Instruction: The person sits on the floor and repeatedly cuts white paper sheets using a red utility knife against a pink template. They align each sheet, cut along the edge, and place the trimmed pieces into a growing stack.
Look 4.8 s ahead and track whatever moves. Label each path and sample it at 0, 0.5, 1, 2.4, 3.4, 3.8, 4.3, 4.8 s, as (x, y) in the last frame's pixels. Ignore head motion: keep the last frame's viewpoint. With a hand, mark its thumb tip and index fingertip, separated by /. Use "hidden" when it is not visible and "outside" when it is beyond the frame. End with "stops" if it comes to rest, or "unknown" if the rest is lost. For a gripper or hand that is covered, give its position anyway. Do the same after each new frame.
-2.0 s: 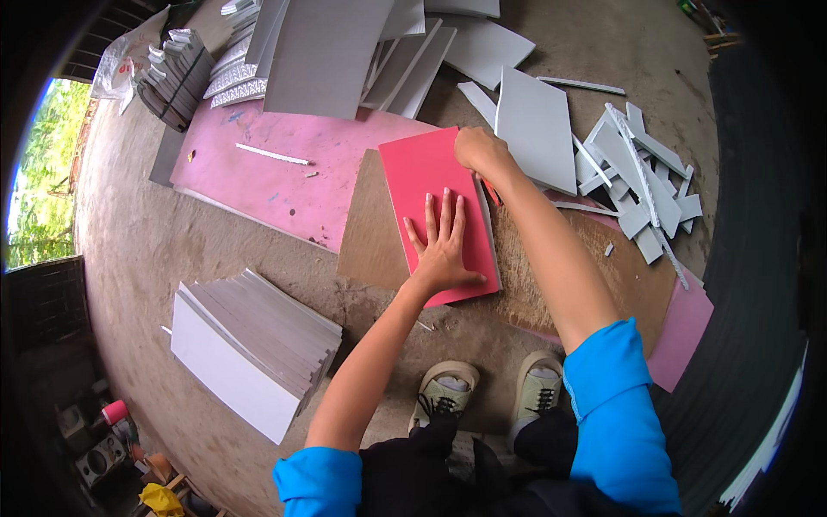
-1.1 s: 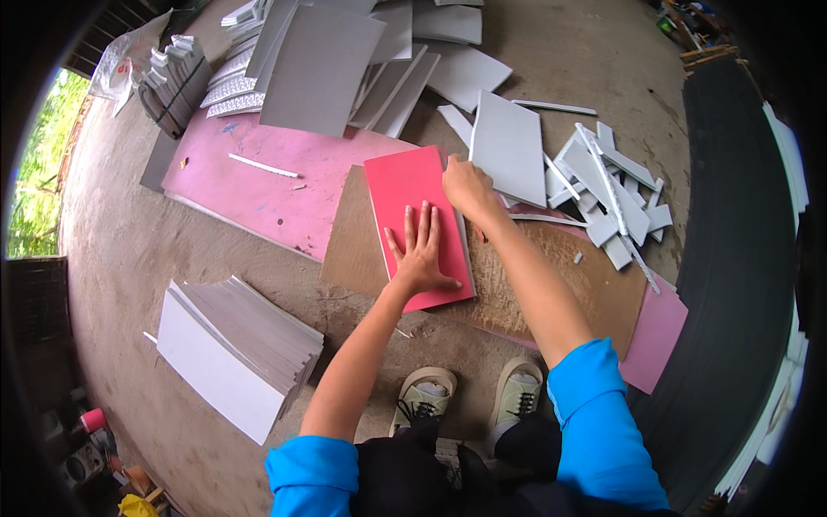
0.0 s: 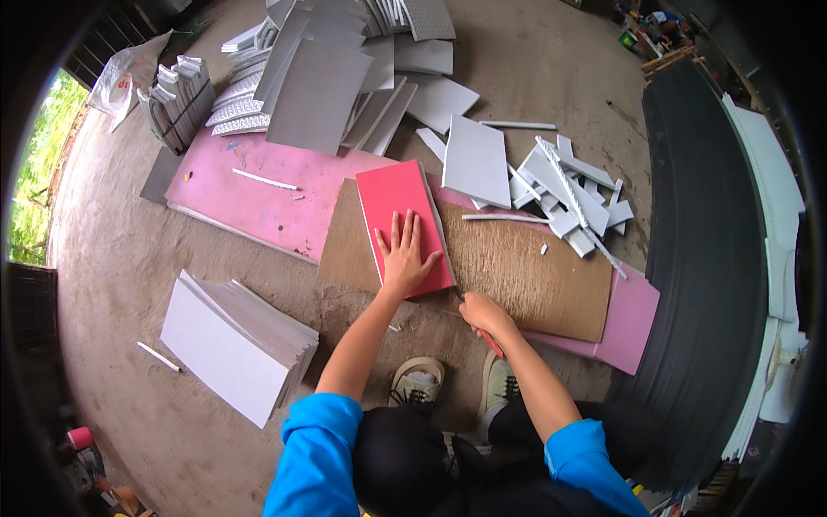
pink rectangular template: (404, 227) (390, 231) (393, 228) (349, 240) stops
red utility knife: (483, 332) (504, 284) (456, 237) (517, 256) (516, 318) (523, 313) (522, 316) (513, 307)
white sheet: (437, 222) (424, 222) (428, 215) (463, 270) (459, 261) stops
left hand: (435, 255)/(415, 218) (417, 249)/(406, 226) (432, 245)/(413, 215) (505, 226)/(505, 210) (482, 228)/(489, 215) (487, 227)/(494, 212) (516, 234)/(507, 216) (514, 236)/(508, 219)
right hand: (462, 307)/(466, 311) (481, 251)/(488, 259) (433, 222)/(437, 227) (522, 257)/(526, 255) (515, 260)/(514, 261) (512, 266)/(511, 264) (513, 269)/(510, 267) (500, 255)/(500, 250)

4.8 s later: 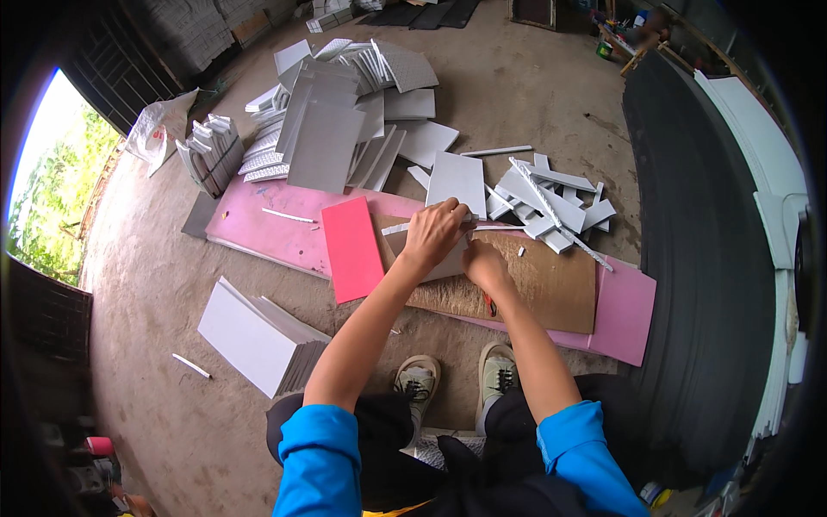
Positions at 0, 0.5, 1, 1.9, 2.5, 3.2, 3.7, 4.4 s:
red utility knife: (488, 297) (488, 309) (488, 301) (510, 273) (536, 219) (468, 263) stops
white sheet: (426, 251) (426, 250) (429, 251) (432, 251) (408, 225) (317, 234) (246, 326) (241, 339)
thin white offcut strip: hidden hidden hidden (470, 241) (551, 163) hidden hidden hidden
left hand: (467, 229)/(459, 216) (462, 227)/(457, 217) (458, 228)/(459, 219) (460, 219)/(446, 202) (355, 197)/(345, 190) (302, 268)/(291, 262) (265, 365)/(246, 369) (298, 306)/(263, 291)
right hand: (467, 251)/(470, 249) (468, 262)/(474, 265) (467, 263)/(474, 271) (497, 251)/(503, 257) (523, 190)/(529, 182) (402, 231)/(407, 230) (293, 324)/(293, 294) (352, 288)/(347, 271)

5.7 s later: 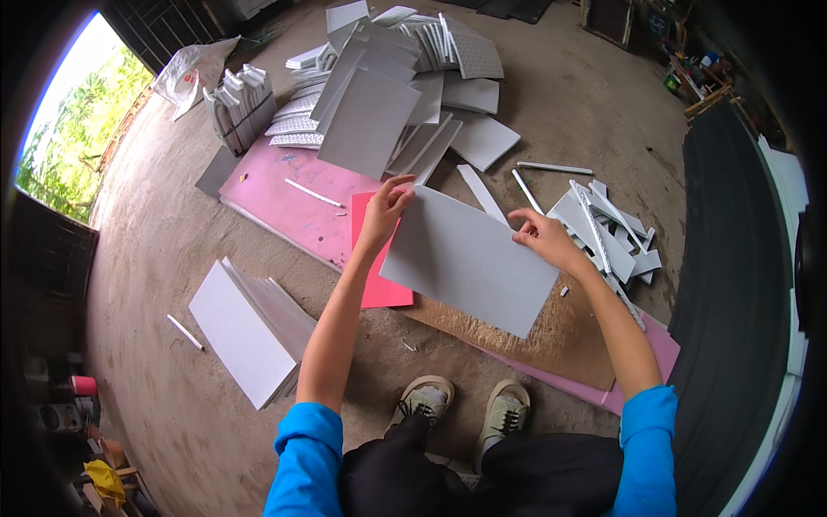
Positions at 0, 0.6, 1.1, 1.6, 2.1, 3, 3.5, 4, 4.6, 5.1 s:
pink rectangular template: (375, 256) (382, 247) (397, 231) (427, 260) (439, 250) (451, 247) (448, 247) (449, 246) (448, 247) (456, 260)
white sheet: (468, 258) (456, 256) (492, 261) stops
left hand: (409, 190)/(410, 177) (381, 261)/(349, 246) (376, 234)/(370, 227) (408, 265)/(370, 249) (428, 259)/(394, 231) (435, 273)/(423, 247) (432, 274)/(421, 243) (433, 275)/(424, 244) (433, 276)/(423, 249) (447, 288)/(432, 258)
right hand: (515, 234)/(515, 214) (497, 268)/(500, 263) (504, 297)/(508, 283) (484, 322)/(495, 294) (503, 302)/(514, 279) (481, 269)/(490, 245) (479, 270)/(486, 245) (481, 270)/(487, 247) (481, 269)/(488, 244) (484, 288)/(494, 264)

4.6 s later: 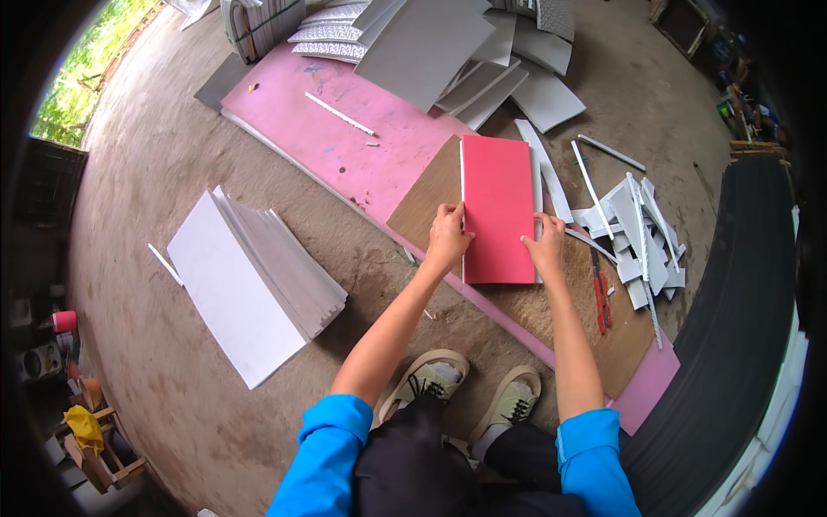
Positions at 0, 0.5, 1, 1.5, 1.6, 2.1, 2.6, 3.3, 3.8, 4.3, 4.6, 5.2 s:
pink rectangular template: (499, 208) (508, 226) (512, 222) (513, 223) (508, 226) (504, 226) (508, 226) (504, 227) (508, 224) (512, 224) (510, 222) (458, 212)
red utility knife: (600, 293) (600, 293) (600, 293) (603, 286) (598, 273) (552, 223) (534, 347) (549, 213) (534, 360) (560, 270) (559, 252) (643, 322)
white sheet: (536, 196) (536, 196) (536, 196) (536, 196) (536, 196) (536, 196) (536, 196) (536, 196) (536, 196) (536, 196) (544, 225) (586, 263)
left hand: (470, 236)/(464, 201) (485, 253)/(477, 216) (521, 259)/(530, 227) (515, 259)/(518, 217) (510, 273)/(514, 213) (509, 298)/(515, 220) (515, 287)/(516, 211) (510, 296)/(514, 220) (514, 283)/(516, 211) (513, 266)/(517, 231) (534, 279)/(538, 237) (620, 183)/(639, 139)
right hand: (523, 238)/(536, 213) (523, 261)/(540, 237) (524, 263)/(540, 240) (587, 289)/(597, 279) (579, 276)/(588, 267) (541, 187)/(544, 186) (521, 345)/(527, 343) (536, 190)/(539, 192) (525, 335)/(529, 332) (552, 257)/(554, 264) (543, 242)/(551, 244) (610, 287)/(626, 283)

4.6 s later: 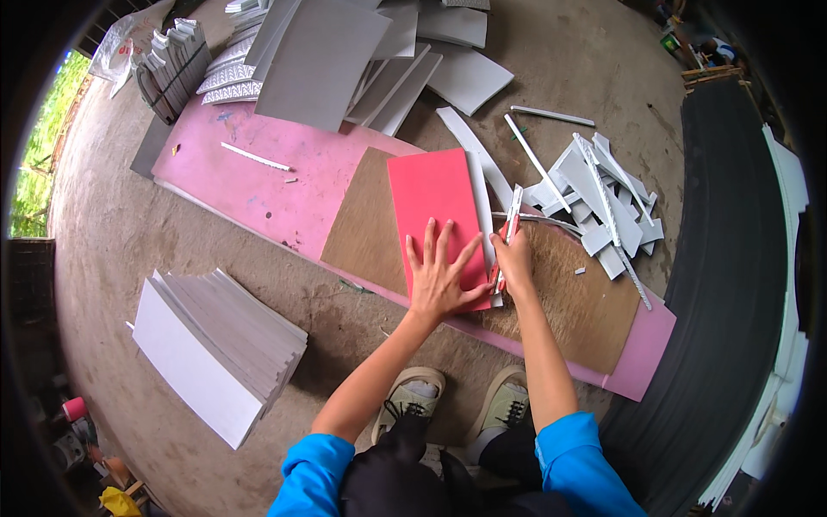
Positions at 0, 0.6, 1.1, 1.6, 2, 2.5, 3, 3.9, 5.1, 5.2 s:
pink rectangular template: (438, 230) (375, 224) stops
red utility knife: (505, 246) (601, 303) (611, 348) (598, 360) (600, 356) (600, 357) (599, 361) (559, 383) (506, 352) (513, 349)
white sheet: (482, 220) (571, 357) (577, 476) (583, 455) (595, 476) (591, 485) (575, 450) (568, 433) (614, 445) (618, 436)
left hand: (485, 279)/(478, 235) (540, 164)/(553, 102) (561, 275)/(570, 253) (563, 274)/(581, 252) (588, 272)/(576, 255) (583, 281)/(575, 261) (568, 275)/(571, 252) (550, 268)/(557, 250) (561, 267)/(554, 250) (567, 258)/(561, 233)
right hand: (490, 234)/(501, 233) (568, 274)/(586, 265) (586, 313)/(594, 296) (570, 324)/(574, 318) (574, 320)/(576, 320) (574, 318)/(577, 319) (572, 328)/(578, 320) (556, 306)/(551, 303) (497, 344)/(500, 344) (503, 339)/(510, 342)

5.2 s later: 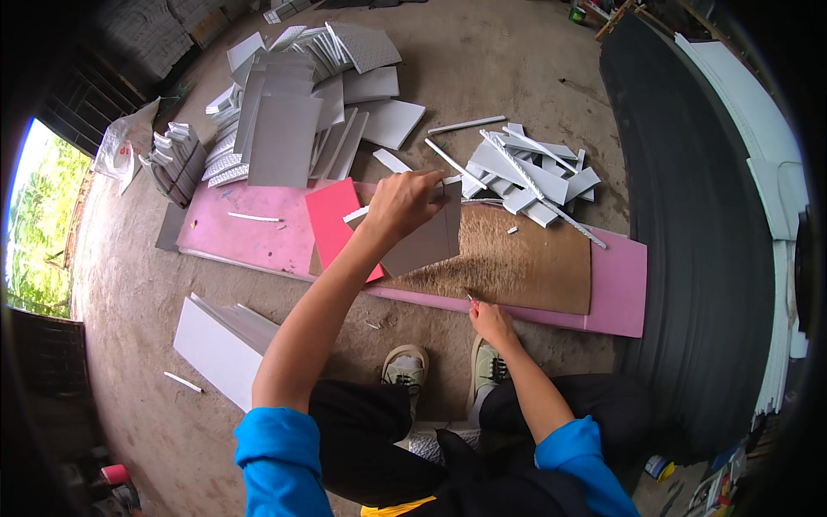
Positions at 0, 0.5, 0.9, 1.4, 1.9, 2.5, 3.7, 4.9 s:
red utility knife: (474, 306) (460, 261) (456, 281) (489, 275) stops
white sheet: (413, 233) (408, 238) (408, 236) (413, 213) (459, 239) (324, 191) (222, 346) (212, 350)
wide white offcut strip: hidden (453, 223) (456, 225) (432, 168) (470, 156) (522, 150) hidden hidden
left hand: (444, 200)/(436, 186) (452, 208)/(441, 195) (452, 214)/(442, 201) (389, 158)/(377, 159) (418, 160)/(402, 142) (292, 216)/(282, 210) (250, 356)/(219, 361) (271, 169)/(250, 166)
right hand: (471, 307)/(481, 310) (454, 258)/(465, 260) (451, 282)/(458, 287) (501, 217)/(512, 211) (532, 191)/(535, 182) (376, 196)/(370, 206) (261, 331)/(259, 298) (344, 122)/(349, 119)

